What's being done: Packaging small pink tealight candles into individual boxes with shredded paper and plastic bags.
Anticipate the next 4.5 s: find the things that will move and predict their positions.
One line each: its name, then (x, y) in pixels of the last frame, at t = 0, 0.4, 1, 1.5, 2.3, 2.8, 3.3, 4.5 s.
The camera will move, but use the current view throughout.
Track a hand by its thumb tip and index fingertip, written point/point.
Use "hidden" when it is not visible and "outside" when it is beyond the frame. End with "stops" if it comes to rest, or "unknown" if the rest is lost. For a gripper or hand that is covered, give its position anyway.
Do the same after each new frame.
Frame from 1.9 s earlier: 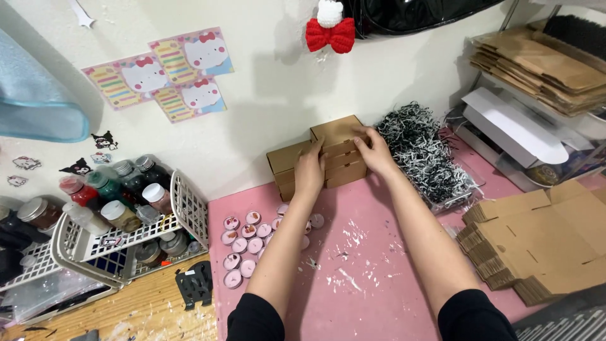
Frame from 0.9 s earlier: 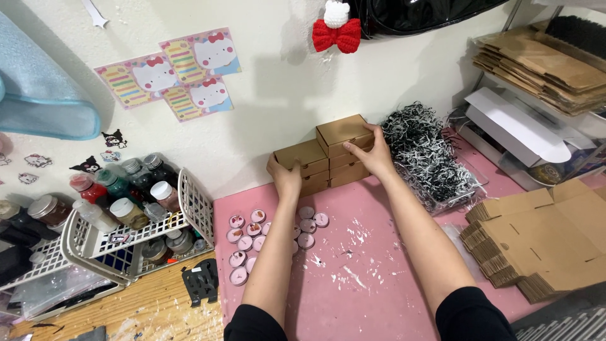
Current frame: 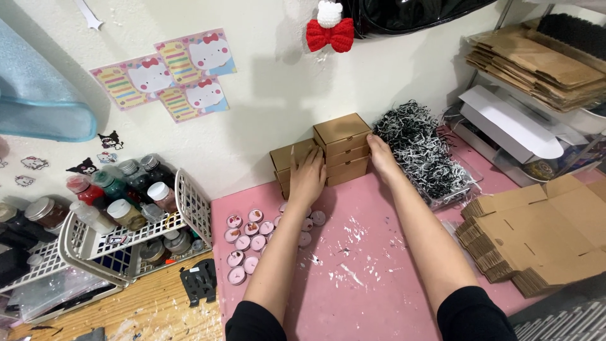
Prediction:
brown cardboard mailer box: (542, 227) (542, 227) (542, 227) (542, 227) (573, 225) (580, 229) (459, 202) (381, 248)
left hand: (324, 166)/(319, 149) (319, 162)/(308, 142) (442, 233)/(450, 218) (495, 267)/(491, 231) (491, 263)/(489, 227) (494, 255)/(493, 236) (414, 232)/(413, 179) (346, 259)/(339, 216)
right hand: (370, 135)/(367, 134) (380, 140)/(380, 135) (486, 224)/(489, 220) (497, 219)/(501, 217) (498, 216)/(500, 220) (507, 217)/(513, 216) (441, 263)/(434, 252) (405, 275)/(407, 229)

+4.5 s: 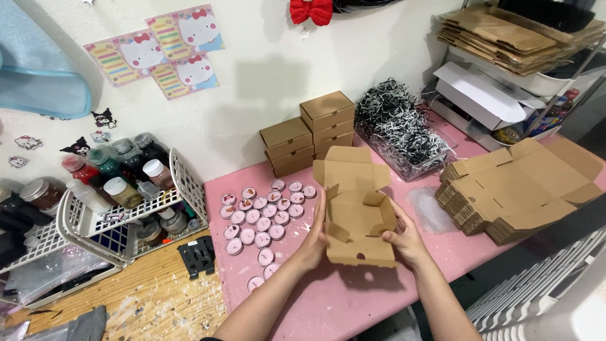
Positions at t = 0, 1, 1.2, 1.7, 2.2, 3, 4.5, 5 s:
tuft of black and white shredded paper: hidden hidden hidden hidden hidden (418, 150) (366, 196) (359, 211)
left hand: (327, 223)/(319, 186) (340, 237)/(326, 209) (338, 239)/(326, 207) (340, 231)/(319, 200) (333, 230)/(325, 207) (402, 180)/(396, 156) (348, 215)/(358, 195) (348, 216)/(350, 205)
right hand: (382, 237)/(384, 198) (370, 232)/(378, 202) (370, 235)/(376, 203) (369, 229)/(381, 201) (378, 233)/(370, 209) (419, 152)/(420, 144) (362, 212)/(353, 181) (363, 217)/(359, 203)

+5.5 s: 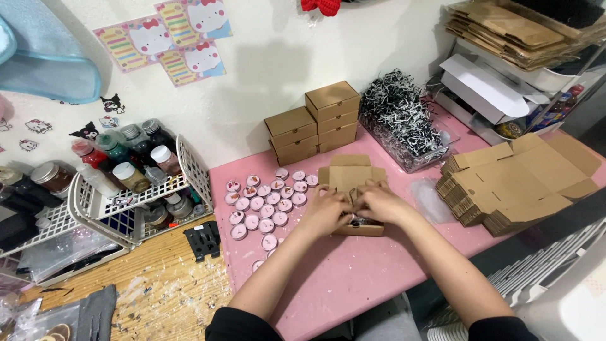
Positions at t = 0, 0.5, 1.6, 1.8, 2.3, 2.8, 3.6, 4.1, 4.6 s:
small clear plastic bag: (430, 200) (430, 200) (357, 193) (348, 199) (335, 225) (331, 235) (332, 229) (333, 236) (329, 254)
left hand: (349, 216)/(352, 207) (358, 229)/(356, 213) (348, 215)/(339, 189) (345, 216)/(344, 209) (335, 210)/(328, 213) (335, 216)/(333, 217) (337, 219)/(339, 211) (335, 223)/(333, 216) (331, 230)/(329, 225)
right hand: (357, 213)/(355, 205) (388, 199)/(389, 190) (372, 188)/(377, 184) (362, 194)/(365, 181) (347, 218)/(355, 186) (345, 218)/(343, 202) (346, 222)/(347, 217) (344, 225)/(343, 218) (347, 216)/(344, 208)

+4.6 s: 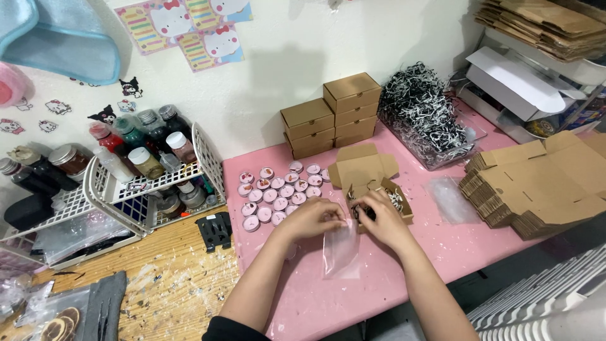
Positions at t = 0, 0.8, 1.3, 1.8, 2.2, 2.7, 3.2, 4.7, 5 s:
brown cardboard mailer box: (370, 187) (370, 187) (370, 187) (370, 187) (370, 187) (370, 187) (370, 187) (383, 190) (380, 189)
tuft of black and white shredded paper: (389, 201) (389, 201) (389, 201) (389, 201) (389, 201) (389, 201) (389, 201) (387, 188) (384, 188)
small clear plastic bag: (341, 249) (339, 260) (345, 242) (346, 238) (360, 201) (374, 177) (372, 201) (373, 196) (369, 194)
pink tealight candle: (313, 192) (316, 190) (342, 200) (344, 222) (355, 200) (376, 181) (375, 203) (374, 200) (370, 196)
left hand: (343, 226)/(340, 221) (343, 238)/(340, 235) (338, 224)/(343, 219) (342, 218)/(346, 213) (346, 190)/(347, 185) (352, 175)/(343, 165) (352, 204)/(345, 196) (373, 218)/(333, 171) (370, 211)/(341, 173)
right hand: (359, 213)/(356, 204) (317, 201)/(323, 180) (353, 211)/(338, 189) (361, 212)/(350, 208) (373, 216)/(368, 214) (402, 175)/(403, 166) (390, 193)/(390, 184) (402, 185)/(403, 174) (388, 197)/(389, 182)

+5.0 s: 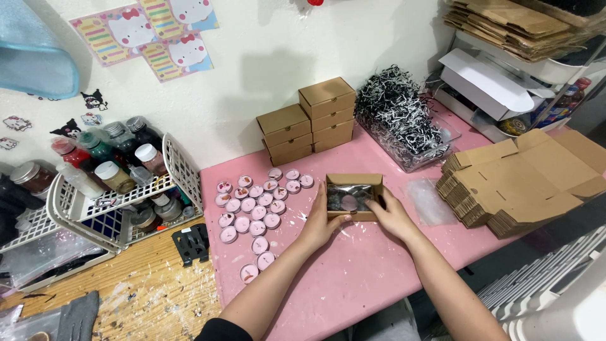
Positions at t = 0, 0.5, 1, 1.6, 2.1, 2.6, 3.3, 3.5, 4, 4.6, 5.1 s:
brown cardboard mailer box: (354, 198) (353, 198) (349, 196) (349, 195) (342, 181) (282, 114) (280, 114) (282, 108) stops
brown cardboard mailer box: (525, 175) (525, 175) (525, 175) (525, 175) (525, 175) (525, 175) (525, 175) (525, 175) (536, 162) (534, 168) (542, 139)
left hand: (351, 218)/(320, 180) (350, 216)/(321, 182) (332, 194)/(321, 178) (334, 194)/(332, 194) (341, 206)/(333, 173) (279, 125)/(257, 103) (278, 124)/(252, 116) (274, 118)/(235, 117) (431, 178)/(433, 164) (454, 204)/(467, 176) (468, 188)/(467, 181)
right hand: (370, 201)/(370, 186) (378, 191)/(374, 181) (367, 199)/(365, 181) (369, 194)/(361, 190) (355, 200)/(355, 176) (351, 90)/(360, 79) (337, 99)/(350, 89) (349, 99)/(369, 86) (458, 165)/(473, 159) (473, 178)/(478, 171) (499, 153)/(502, 147)

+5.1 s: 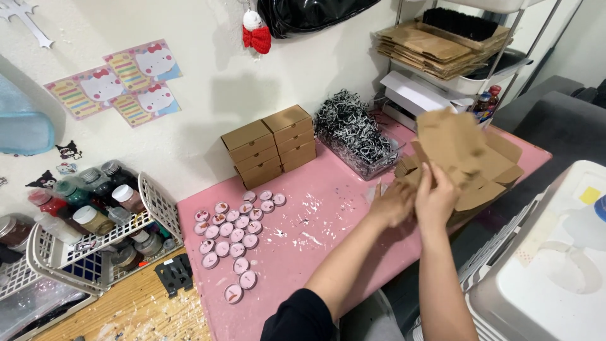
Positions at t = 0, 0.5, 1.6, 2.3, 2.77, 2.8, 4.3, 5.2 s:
brown cardboard mailer box: (453, 152) (312, 185) (304, 207) (304, 200) (307, 207) (306, 205) (317, 222) (317, 222)
tuft of black and white shredded paper: hidden hidden hidden hidden hidden hidden (359, 153) (297, 158)
left hand: (414, 197)/(414, 190) (305, 217)/(286, 176) (300, 237)/(278, 206) (299, 235)/(285, 212) (297, 237)/(277, 208) (296, 236)/(275, 207) (355, 155)/(355, 149) (294, 157)/(297, 159)
right hand: (427, 166)/(429, 160) (330, 247)/(323, 237) (348, 217)/(335, 199) (325, 227)/(331, 202) (331, 227)/(333, 203) (332, 226)/(336, 200) (369, 155)/(368, 132) (341, 173)/(340, 167)

